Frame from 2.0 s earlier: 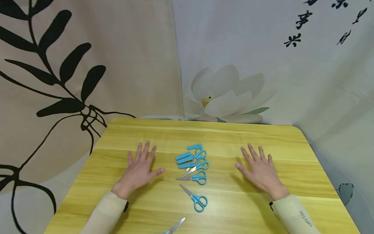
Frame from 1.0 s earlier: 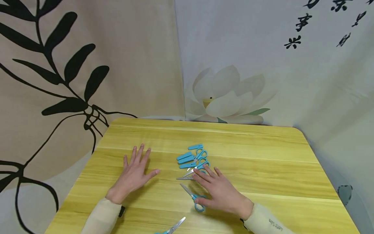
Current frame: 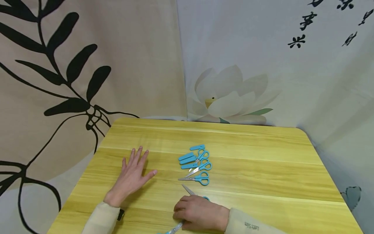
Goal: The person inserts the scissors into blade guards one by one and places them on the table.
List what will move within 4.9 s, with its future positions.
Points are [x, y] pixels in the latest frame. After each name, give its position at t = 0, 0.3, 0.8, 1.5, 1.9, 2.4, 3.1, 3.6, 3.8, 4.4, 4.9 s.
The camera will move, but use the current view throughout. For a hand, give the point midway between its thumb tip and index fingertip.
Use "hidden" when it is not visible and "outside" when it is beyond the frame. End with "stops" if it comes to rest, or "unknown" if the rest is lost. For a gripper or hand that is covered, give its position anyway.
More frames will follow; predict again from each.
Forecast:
blue-handled scissors: [173, 231] [172, 232] [173, 219] [216, 166] [228, 163] [228, 164] [228, 163] [228, 163] [228, 163] [229, 161] [234, 161]
right hand: [176, 222] [176, 222] [183, 210] [226, 172] [234, 169] [233, 176] [226, 164] [225, 163] [225, 163] [226, 162] [232, 162]

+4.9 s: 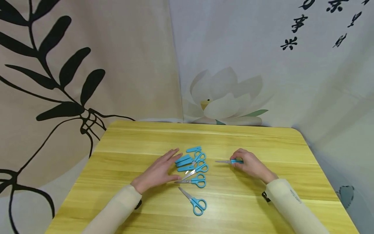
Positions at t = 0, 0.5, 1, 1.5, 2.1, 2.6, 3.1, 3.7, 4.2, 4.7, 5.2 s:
blue-handled scissors: [230, 162] [232, 166] [233, 168] [232, 168] [228, 167] [224, 165] [218, 166] [211, 167] [210, 167] [209, 167] [207, 165]
left hand: [178, 166] [186, 169] [186, 169] [185, 170] [183, 168] [182, 166] [182, 166] [184, 166] stops
right hand: [228, 163] [230, 167] [230, 170] [229, 171] [225, 168] [221, 167] [215, 168] [210, 168] [208, 169] [207, 169] [205, 166]

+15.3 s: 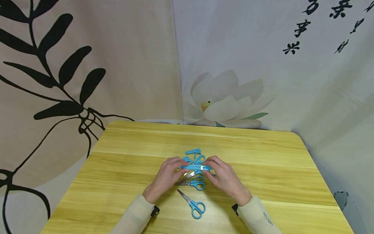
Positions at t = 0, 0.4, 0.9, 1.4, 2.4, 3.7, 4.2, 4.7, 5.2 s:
blue-handled scissors: [203, 168] [203, 168] [203, 168] [202, 168] [201, 168] [206, 166] [223, 160] [231, 159] [234, 158]
blue blade guard: [192, 167] [193, 168] [192, 168] [192, 168] [193, 168] [198, 165] [215, 159] [224, 158] [227, 158]
left hand: [186, 168] [186, 169] [186, 169] [186, 169] [186, 169] [186, 165] [177, 163] [172, 163] [170, 162]
right hand: [200, 169] [200, 170] [199, 169] [199, 169] [199, 169] [206, 168] [222, 163] [229, 161] [232, 159]

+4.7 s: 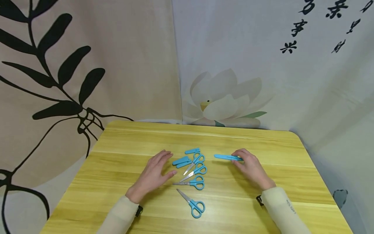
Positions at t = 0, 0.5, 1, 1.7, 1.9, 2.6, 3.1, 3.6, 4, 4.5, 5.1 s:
blue-handled scissors: [190, 183] [190, 183] [190, 183] [190, 183] [190, 183] [190, 183] [190, 183] [190, 184] [193, 181] [203, 180] [209, 179]
left hand: [171, 162] [169, 161] [169, 159] [168, 159] [167, 159] [163, 161] [158, 162] [159, 161] [167, 160] [176, 159] [181, 160]
right hand: [228, 159] [231, 158] [231, 157] [216, 162] [207, 170] [188, 184] [187, 185] [188, 184] [192, 182] [200, 181] [207, 180]

